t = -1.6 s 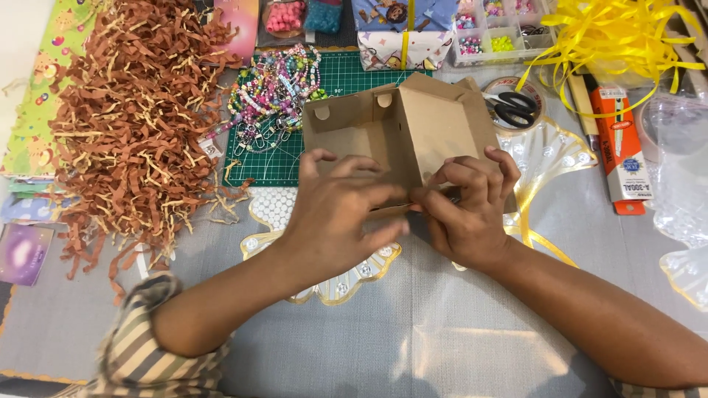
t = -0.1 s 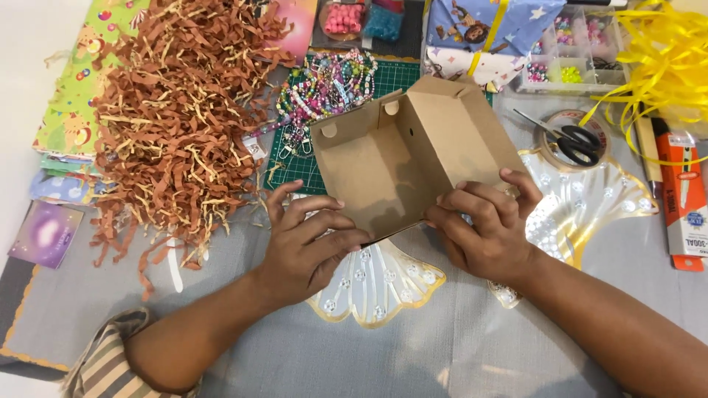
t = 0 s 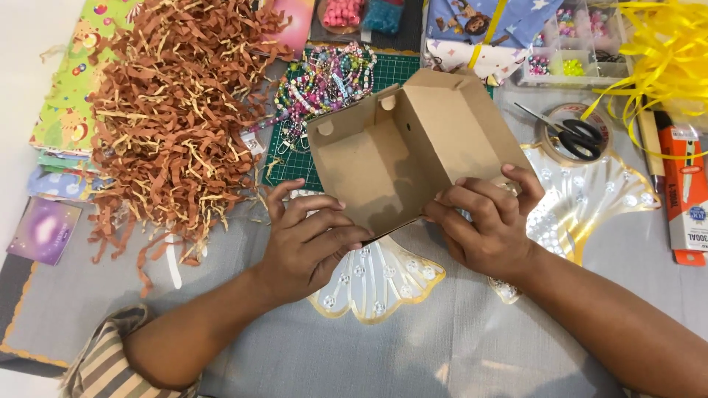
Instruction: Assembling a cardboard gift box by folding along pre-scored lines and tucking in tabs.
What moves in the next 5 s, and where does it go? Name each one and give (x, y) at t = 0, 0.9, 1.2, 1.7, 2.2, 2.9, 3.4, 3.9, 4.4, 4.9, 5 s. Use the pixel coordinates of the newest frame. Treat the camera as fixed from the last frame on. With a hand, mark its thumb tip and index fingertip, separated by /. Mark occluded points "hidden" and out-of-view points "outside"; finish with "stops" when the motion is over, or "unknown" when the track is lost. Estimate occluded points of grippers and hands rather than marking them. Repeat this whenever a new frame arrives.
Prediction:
brown cardboard box with hinged lid: (413, 150) (419, 153) (421, 154) (418, 160) (420, 159) (421, 160) (423, 161) (424, 158) (424, 158) (420, 161) (412, 164)
left hand: (359, 238)/(369, 235) (370, 240)/(362, 238) (372, 243)/(364, 242) (376, 263)/(373, 246) (382, 253)/(380, 244) (383, 252)/(379, 244) (380, 253)/(382, 241) (383, 254)/(386, 244) (397, 279)/(389, 243) (385, 257)/(387, 246) (384, 263)/(387, 256)
right hand: (433, 210)/(428, 206) (436, 196)/(445, 199) (448, 187)/(452, 204) (404, 260)/(395, 250) (410, 260)/(412, 262) (410, 253)/(412, 262) (408, 249)/(409, 258) (409, 254)/(411, 269) (406, 247)/(400, 255) (409, 261)/(402, 262) (409, 263)/(400, 264)

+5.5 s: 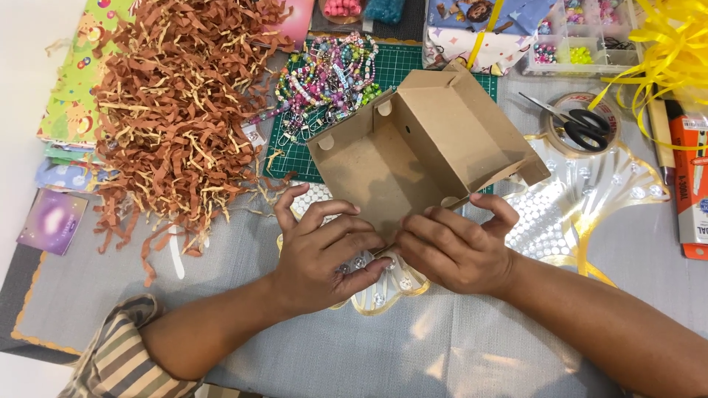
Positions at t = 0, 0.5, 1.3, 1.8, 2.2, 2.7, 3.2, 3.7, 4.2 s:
brown cardboard box with hinged lid: (416, 153) (421, 157) (429, 205) (429, 167) (432, 188) (432, 185) (449, 173) (439, 177) (438, 189)
left hand: (388, 255)/(383, 244) (385, 243)/(383, 246) (337, 134)/(333, 107) (366, 127)/(372, 138) (369, 152)/(377, 161) (365, 109)/(372, 103) (375, 149)/(386, 166) (372, 145)/(374, 171) (375, 149)/(368, 186)
right hand: (398, 239)/(395, 235) (421, 253)/(407, 242) (498, 157)/(480, 163) (462, 172)/(464, 123) (495, 151)/(481, 154) (488, 154)/(476, 161) (500, 142)/(491, 162) (487, 151)/(479, 166) (480, 165)/(474, 170)

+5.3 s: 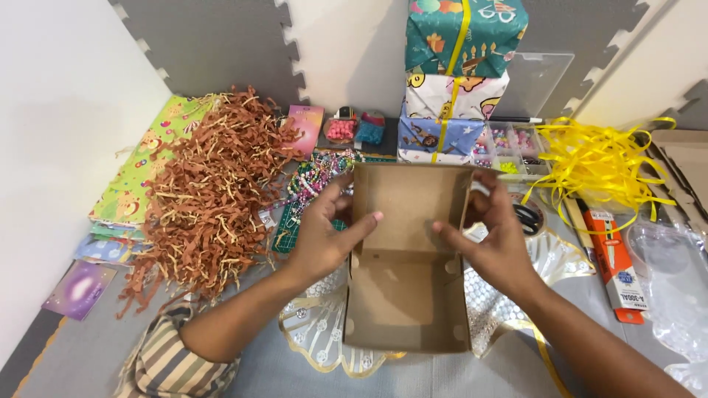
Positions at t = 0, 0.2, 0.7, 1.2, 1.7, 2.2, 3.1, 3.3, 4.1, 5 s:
brown cardboard box with hinged lid: (409, 256) (403, 226) (399, 223) (405, 218) (397, 226) (411, 222) (397, 244) (400, 244) (405, 241) (407, 231)
left hand: (384, 218)/(365, 173) (347, 193)/(336, 137) (329, 166)/(331, 151) (338, 167)/(333, 164) (334, 165)/(331, 162) (349, 184)/(334, 152) (353, 202)/(363, 194) (354, 199)/(362, 192) (361, 200)/(363, 195) (364, 197)/(361, 195)
right hand: (437, 231)/(470, 175) (460, 194)/(484, 137) (468, 169)/(488, 136) (465, 179)/(493, 143) (461, 178)/(461, 167) (493, 163)/(479, 153) (401, 201)/(375, 208) (406, 188)/(387, 202) (378, 198)/(386, 193) (385, 197)/(384, 195)

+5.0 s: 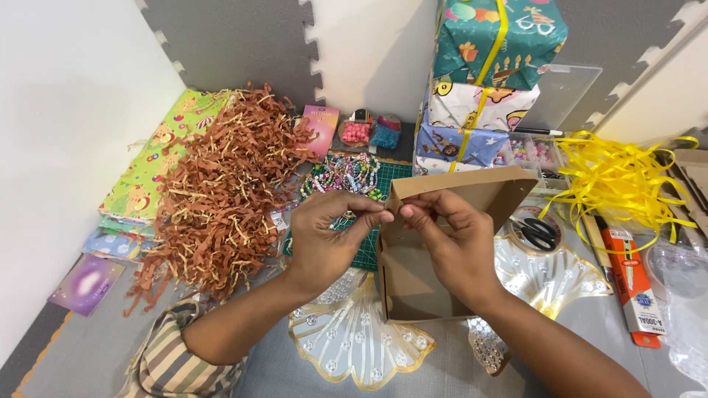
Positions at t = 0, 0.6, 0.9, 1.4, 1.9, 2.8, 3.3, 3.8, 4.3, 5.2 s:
brown cardboard box with hinged lid: (429, 245) (435, 244) (443, 244) (434, 255) (427, 249) (418, 258) (418, 263) stops
left hand: (387, 208)/(384, 206) (389, 209)/(381, 208) (363, 196)/(363, 192) (365, 193)/(386, 184) (480, 332)/(474, 305) (465, 255)/(458, 248) (465, 259)/(459, 262) (482, 270)/(471, 268) (471, 269)/(467, 265) (466, 268)/(460, 262)
right hand: (406, 208)/(405, 206) (394, 221)/(395, 215) (490, 227)/(505, 237) (495, 229)/(500, 217) (495, 231)/(495, 226) (489, 245)/(500, 231) (490, 253)/(494, 247) (488, 258)/(489, 259) (482, 260)/(487, 260) (481, 261)/(486, 266)

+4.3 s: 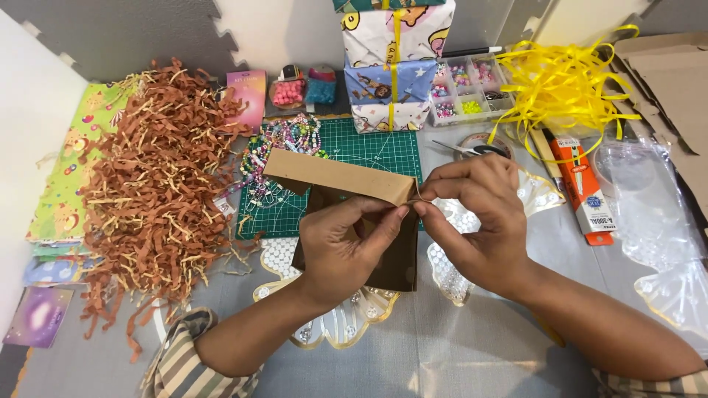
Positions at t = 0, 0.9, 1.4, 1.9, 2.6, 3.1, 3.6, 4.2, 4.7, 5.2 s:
brown cardboard box with hinged lid: (354, 219) (354, 221) (350, 220) (352, 220) (341, 222) (361, 208) (367, 214) (379, 222) (376, 219) (357, 201)
left hand: (408, 211)/(404, 209) (407, 211)/(402, 206) (398, 207)/(405, 210) (422, 230)/(407, 220) (398, 211)/(387, 221) (260, 170)/(281, 153) (304, 190)/(322, 192) (314, 194)/(332, 194) (325, 203)/(330, 201) (300, 190)/(307, 207)
right hand: (415, 200)/(421, 199) (414, 201)/(419, 205) (415, 203)/(421, 201) (417, 202)/(427, 177) (401, 227)/(397, 190) (409, 204)/(405, 174) (416, 212)/(404, 191) (409, 185)/(423, 208) (404, 193)/(402, 196) (419, 179)/(399, 176)

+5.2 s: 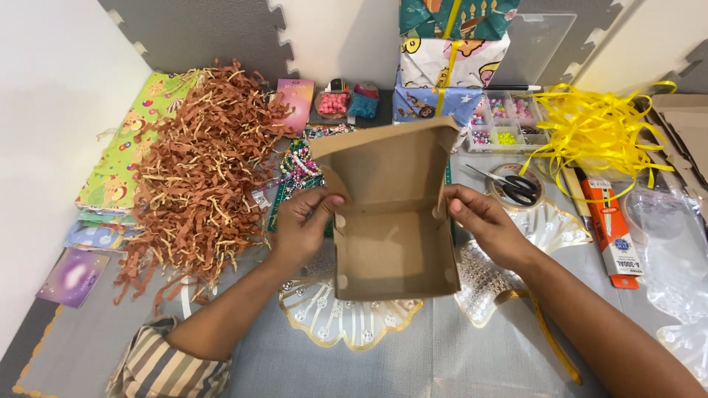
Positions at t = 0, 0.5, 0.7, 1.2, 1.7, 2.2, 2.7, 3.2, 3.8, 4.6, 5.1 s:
brown cardboard box with hinged lid: (389, 212) (383, 196) (388, 206) (390, 211) (404, 239) (396, 242) (405, 216) (398, 222) (357, 221) (385, 235) (389, 240)
left hand: (339, 194)/(343, 211) (331, 192)/(343, 185) (330, 196)/(345, 190) (349, 206)/(352, 184) (334, 224)/(366, 192) (340, 205)/(352, 217) (354, 210)/(369, 186) (357, 225)/(361, 201) (313, 230)/(305, 216) (387, 381)/(401, 363) (327, 207)/(345, 201)
right hand: (452, 199)/(431, 194) (441, 203)/(425, 196) (459, 198)/(427, 194) (442, 217)/(427, 207) (457, 205)/(452, 195) (430, 225)/(433, 222) (446, 204)/(444, 208) (442, 221)/(434, 220) (446, 295)/(463, 229) (435, 307)/(442, 267) (445, 249)/(439, 256)

